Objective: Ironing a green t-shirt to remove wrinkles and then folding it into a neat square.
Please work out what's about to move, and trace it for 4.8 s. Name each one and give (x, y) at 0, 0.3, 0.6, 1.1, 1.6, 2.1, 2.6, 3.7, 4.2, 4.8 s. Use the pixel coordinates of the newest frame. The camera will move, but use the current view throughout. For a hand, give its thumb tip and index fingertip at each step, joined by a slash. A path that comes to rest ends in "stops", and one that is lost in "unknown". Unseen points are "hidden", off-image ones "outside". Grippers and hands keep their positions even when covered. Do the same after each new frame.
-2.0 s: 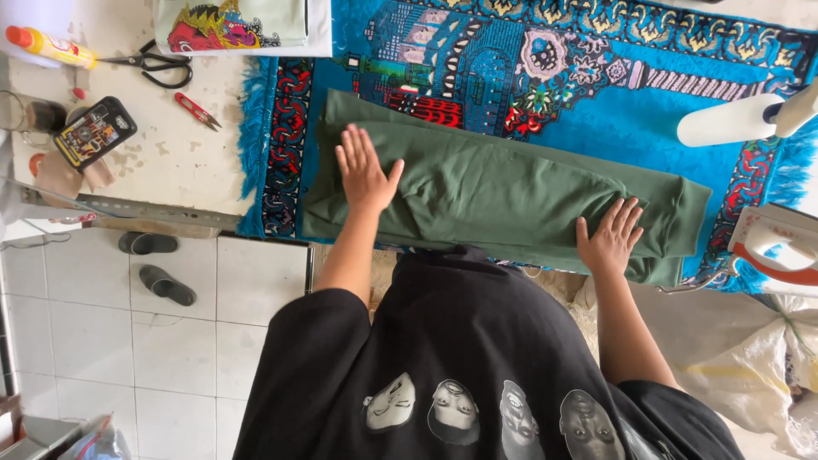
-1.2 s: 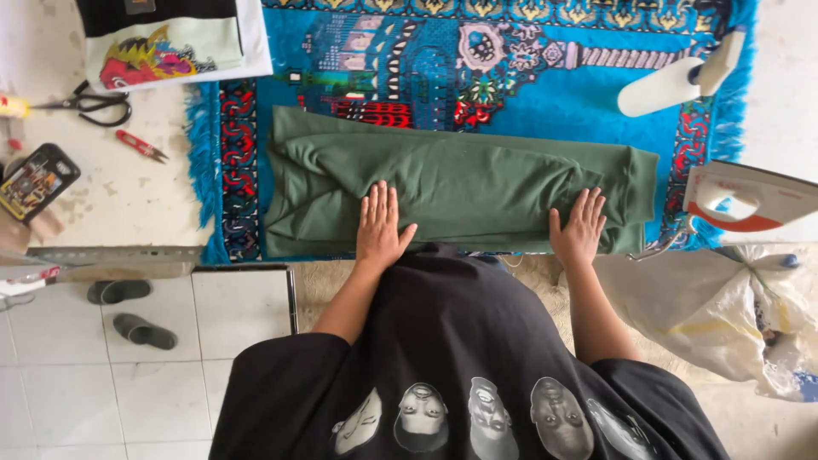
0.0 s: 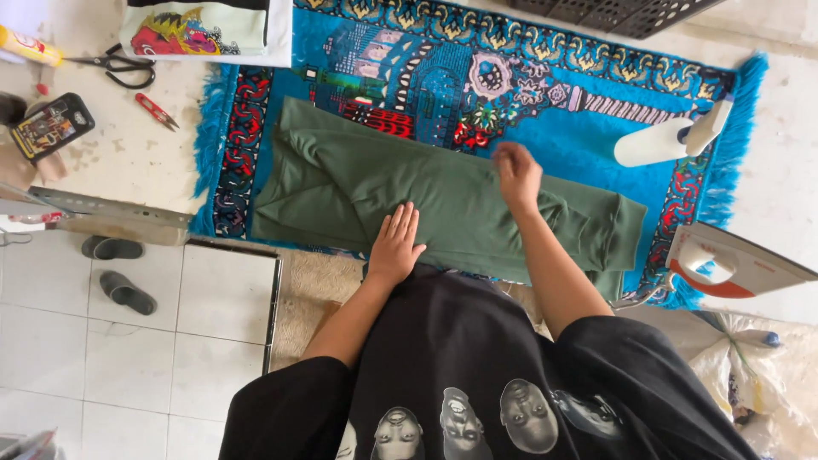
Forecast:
white spray bottle: (665, 141) (665, 141) (665, 141) (633, 166) (426, 283) (411, 293) (447, 302) (476, 310) (513, 311) (426, 254)
left hand: (424, 246)/(417, 210) (395, 261)/(388, 231) (377, 271)/(371, 252) (381, 239)/(381, 247) (334, 177)/(328, 177) (319, 144)/(316, 146) (397, 256)/(413, 227) (395, 234)/(396, 197) (372, 262)/(388, 248) (274, 306)/(274, 309)
right hand: (504, 154)/(499, 146) (643, 149)/(725, 161) (671, 117)/(729, 92) (633, 159)/(662, 129) (411, 285)/(394, 269) (391, 282)/(388, 268) (433, 298)/(436, 273) (471, 295)/(475, 288) (522, 287)/(527, 294) (418, 237)/(425, 237)

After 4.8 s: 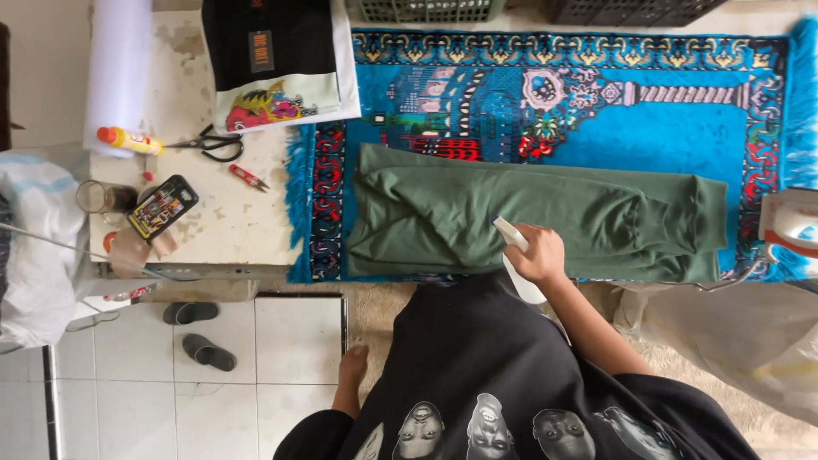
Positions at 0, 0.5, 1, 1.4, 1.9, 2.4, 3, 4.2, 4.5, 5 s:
white spray bottle: (521, 266) (529, 297) (582, 324) (574, 302) (655, 323) (754, 111) (763, 109) stops
white iron with orange handle: (792, 225) (792, 225) (792, 225) (792, 225) (792, 225) (792, 225) (792, 225) (579, 222) (608, 231) (599, 221)
left hand: (366, 341)/(363, 345) (359, 325)/(356, 329) (355, 300)/(349, 302) (389, 296)/(382, 299) (431, 306)/(421, 309) (461, 324)/(450, 325) (468, 346)/(466, 350) (405, 325)/(400, 326) (407, 331)/(400, 332) (403, 343)/(396, 346)
right hand: (514, 250)/(520, 250) (514, 284)/(517, 264) (601, 294)/(603, 306) (571, 279)/(580, 279) (661, 291)/(671, 291) (777, 100)/(806, 81) outside (589, 223)/(606, 227) (617, 231)/(636, 236) (610, 221)/(628, 225)

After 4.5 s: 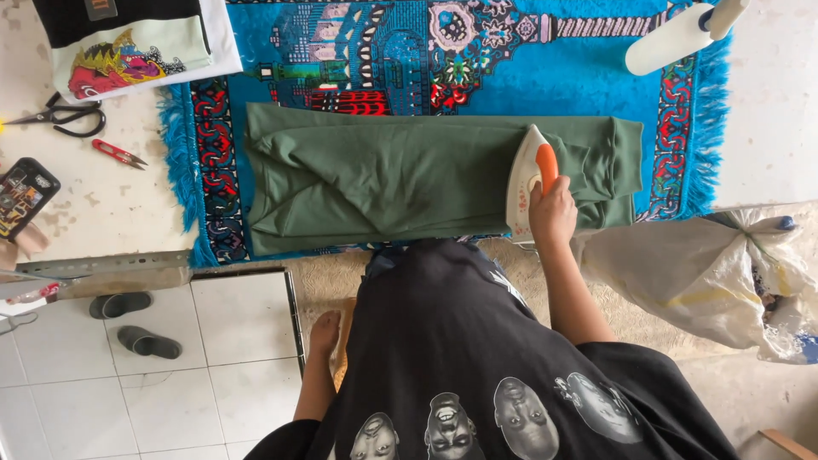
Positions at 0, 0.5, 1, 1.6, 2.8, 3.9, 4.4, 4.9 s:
white iron with orange handle: (534, 181) (525, 172) (467, 177) (528, 178) (503, 176) (544, 172) (423, 185) (409, 192)
left hand: (337, 303)/(333, 304) (335, 315)/(331, 318) (341, 304)/(337, 307) (341, 296)/(338, 298) (330, 296)/(328, 297) (275, 236)/(266, 222) (334, 198)/(334, 182) (277, 141)/(274, 140)
right hand: (535, 183)/(553, 186) (525, 173)/(544, 175) (463, 183)/(482, 184) (533, 175)/(549, 181) (504, 183)/(521, 180) (535, 184)/(545, 179) (411, 203)/(422, 185) (397, 208)/(404, 185)

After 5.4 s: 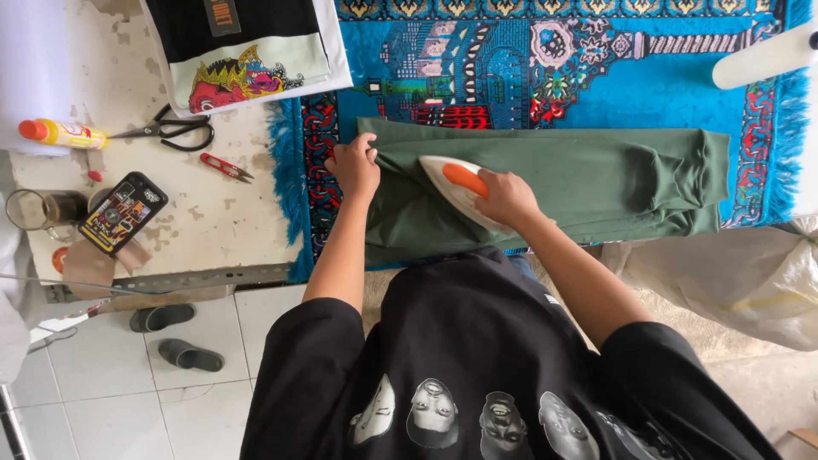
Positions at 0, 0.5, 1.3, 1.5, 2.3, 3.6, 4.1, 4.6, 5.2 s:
white iron with orange handle: (463, 188) (472, 195) (465, 195) (454, 166) (490, 210) (590, 197) (503, 223) (557, 210) (555, 196)
left hand: (373, 150)/(373, 142) (371, 156)/(347, 131) (409, 190)/(396, 161) (429, 185)/(401, 159) (425, 191)/(399, 160) (480, 246)/(487, 237) (482, 243)/(472, 220) (478, 256)/(482, 227) (474, 260)/(477, 227)
right hand: (475, 204)/(479, 183) (487, 212)/(494, 193) (478, 212)/(486, 194) (463, 183)/(473, 167) (501, 235)/(511, 211) (595, 208)/(608, 198) (511, 248)/(521, 234) (559, 228)/(568, 213) (562, 215)/(574, 207)

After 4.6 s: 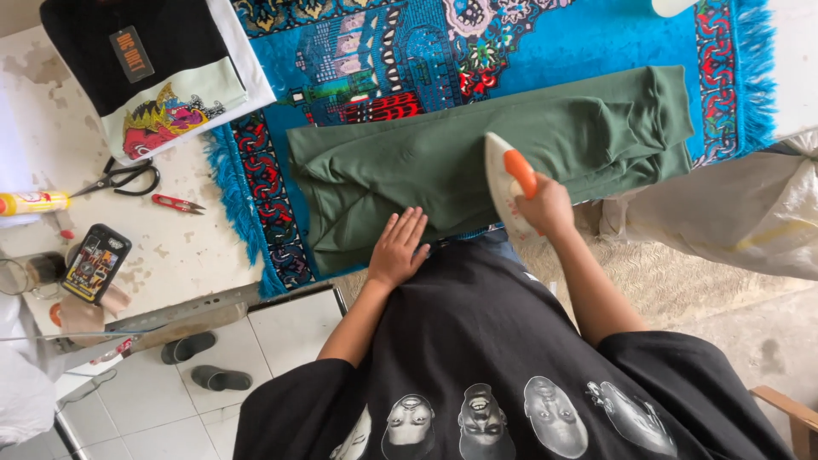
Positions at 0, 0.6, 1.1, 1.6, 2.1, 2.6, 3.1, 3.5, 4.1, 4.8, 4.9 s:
white iron with orange handle: (513, 181) (506, 167) (468, 196) (509, 154) (460, 172) (477, 173) (505, 184) (485, 190) (465, 174) (441, 166) (451, 170)
left hand: (432, 244)/(429, 215) (431, 248)/(428, 215) (429, 251)/(421, 215) (434, 252)/(419, 215) (454, 238)/(438, 221) (447, 246)/(439, 224) (435, 249)/(436, 250) (420, 228)/(425, 234) (436, 227)/(435, 232) stops
right hand: (517, 200)/(526, 182) (516, 186)/(529, 175) (482, 215)/(485, 191) (532, 159)/(515, 146) (479, 175)/(469, 162) (496, 175)/(491, 161) (530, 186)/(517, 176) (510, 192)/(503, 183) (485, 181)/(486, 166) (463, 172)/(464, 157) (472, 179)/(474, 164)

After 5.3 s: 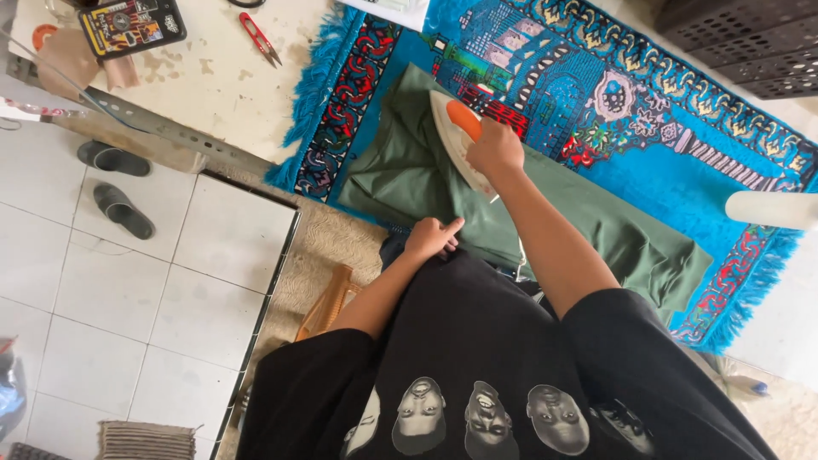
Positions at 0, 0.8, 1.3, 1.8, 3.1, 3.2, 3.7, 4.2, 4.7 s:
white iron with orange handle: (463, 135) (480, 160) (476, 139) (475, 180) (467, 176) (460, 149) (549, 186) (517, 209) (608, 266)
left hand: (464, 222)/(457, 247) (463, 223)/(454, 247) (462, 223)/(453, 246) (446, 210)/(454, 250) (433, 201)/(452, 250) (437, 200)/(452, 251) (463, 215)/(452, 248) stops
right hand: (473, 150)/(480, 136) (491, 171)/(498, 158) (486, 152)/(496, 141) (478, 192)/(489, 183) (480, 193)/(486, 181) (472, 165)/(480, 152) (562, 196)/(571, 187) (518, 229)/(530, 224) (611, 281)/(622, 278)

